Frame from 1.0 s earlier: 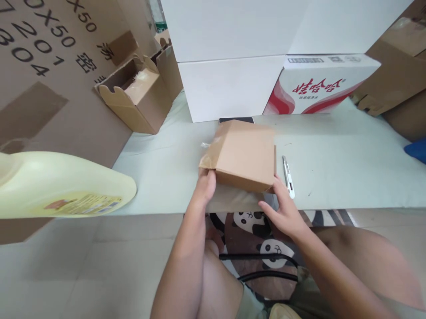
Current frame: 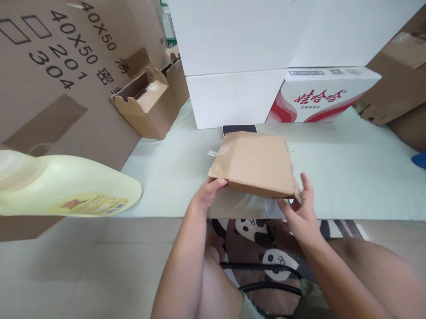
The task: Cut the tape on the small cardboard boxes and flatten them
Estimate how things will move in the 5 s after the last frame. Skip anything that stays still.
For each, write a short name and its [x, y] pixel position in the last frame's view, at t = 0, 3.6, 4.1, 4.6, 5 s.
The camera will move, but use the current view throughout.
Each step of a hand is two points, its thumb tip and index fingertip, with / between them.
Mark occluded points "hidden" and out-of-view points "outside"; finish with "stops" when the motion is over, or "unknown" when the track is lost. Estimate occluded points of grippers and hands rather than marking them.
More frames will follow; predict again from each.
small brown cardboard box: [254, 165] outside hidden hidden hidden
small brown cardboard box: [148, 105] [148, 105] [148, 105] [145, 115] [146, 133]
left hand: [227, 181]/[229, 170] [224, 162]/[224, 165] [207, 161]/[203, 172] [178, 163]/[173, 178] [144, 176]/[150, 189]

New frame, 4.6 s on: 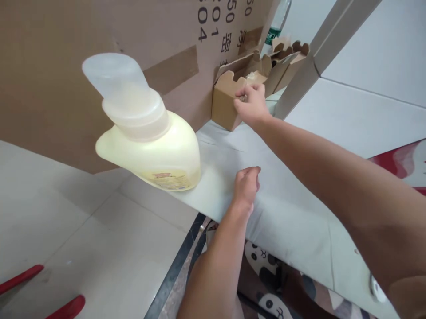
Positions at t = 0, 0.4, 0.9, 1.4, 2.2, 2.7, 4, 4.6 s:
small brown cardboard box: [236, 96] [256, 121] [408, 309] outside [370, 256] [360, 204] [378, 178] [376, 185]
white utility knife: [377, 287] [377, 287] [377, 287] [377, 287] [377, 287] [377, 287] outside outside
left hand: [260, 167]/[251, 182] [232, 167]/[233, 185] [359, 209]/[354, 190] [337, 204]/[334, 191] [313, 199]/[330, 198] [299, 175]/[301, 182] [302, 181]/[310, 182] [303, 186]/[311, 184]
right hand: [233, 102]/[232, 98] [286, 142]/[277, 141] outside outside outside outside outside outside/[425, 293]

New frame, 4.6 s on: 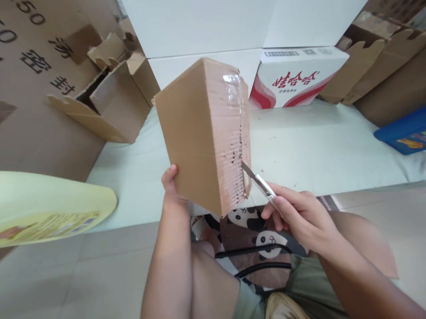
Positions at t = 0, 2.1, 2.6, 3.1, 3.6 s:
small brown cardboard box: [203, 136] [212, 154] [223, 137] [225, 151] [210, 151]
white utility knife: [263, 186] [308, 162] [275, 170] [267, 163] [267, 163]
left hand: [171, 164]/[191, 155] [177, 163]/[193, 154] [196, 153]/[211, 154] [209, 174]/[203, 152] [173, 155]/[166, 150]
right hand: [274, 197]/[253, 185] [301, 183]/[295, 154] [272, 180]/[267, 168] [245, 189]/[239, 169] [235, 202]/[227, 191]

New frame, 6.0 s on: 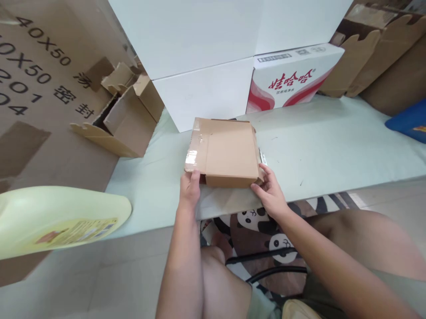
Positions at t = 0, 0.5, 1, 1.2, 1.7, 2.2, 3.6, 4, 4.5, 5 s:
small brown cardboard box: [225, 152] [219, 153] [220, 153] [222, 152] [224, 149] [230, 151] [230, 191] [231, 187] [224, 165] [241, 168]
left hand: [196, 167]/[202, 161] [185, 164]/[189, 170] [182, 164]/[184, 165] [188, 164]/[189, 162] [188, 164]/[191, 160] [189, 161]/[193, 167] unknown
right hand: [251, 183]/[258, 163] [249, 184]/[251, 170] [251, 186]/[253, 191] [244, 191]/[242, 172] [246, 187]/[242, 172] [264, 177]/[251, 169] [282, 192]/[276, 200] [283, 177]/[280, 181] [279, 184]/[278, 178] [285, 187]/[286, 201]

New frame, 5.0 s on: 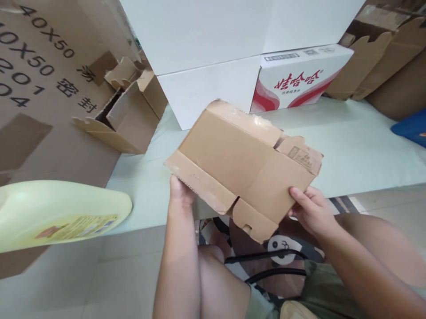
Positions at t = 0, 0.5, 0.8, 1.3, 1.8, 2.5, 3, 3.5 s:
small brown cardboard box: [245, 168] [248, 169] [243, 168] [282, 142] [305, 143] [288, 167] [294, 153] hidden
left hand: [180, 160]/[191, 160] [186, 160]/[188, 156] [184, 159]/[185, 155] [189, 162]/[190, 164] [192, 166]/[192, 167] [198, 169]/[190, 170] [194, 170]/[187, 171] [190, 169]/[184, 173]
right hand: [289, 189]/[289, 204] [293, 186]/[294, 197] [286, 185]/[288, 191] [305, 166]/[315, 170] [320, 173]/[334, 175] [318, 185]/[323, 184] [304, 180]/[309, 182] unknown

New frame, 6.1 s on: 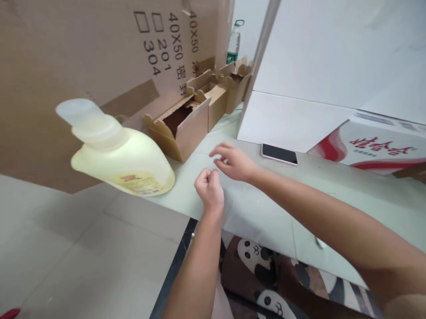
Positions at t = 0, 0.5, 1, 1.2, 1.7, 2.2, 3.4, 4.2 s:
small brown cardboard box: [180, 127] [185, 134] [317, 227] [332, 225] [344, 225] [347, 232] [356, 258] [356, 242]
left hand: [216, 172]/[212, 184] [194, 172]/[192, 188] [264, 175]/[265, 174] [269, 172]/[267, 183] [281, 169]/[272, 184] [297, 194]/[293, 201] [291, 193]/[278, 189] [295, 192]/[291, 174]
right hand: [217, 163]/[209, 161] [201, 142]/[199, 135] [365, 269]/[359, 266] [368, 269]/[365, 268] [372, 264]/[358, 250] [367, 249]/[356, 243] outside/[390, 318] [368, 274]/[363, 272]

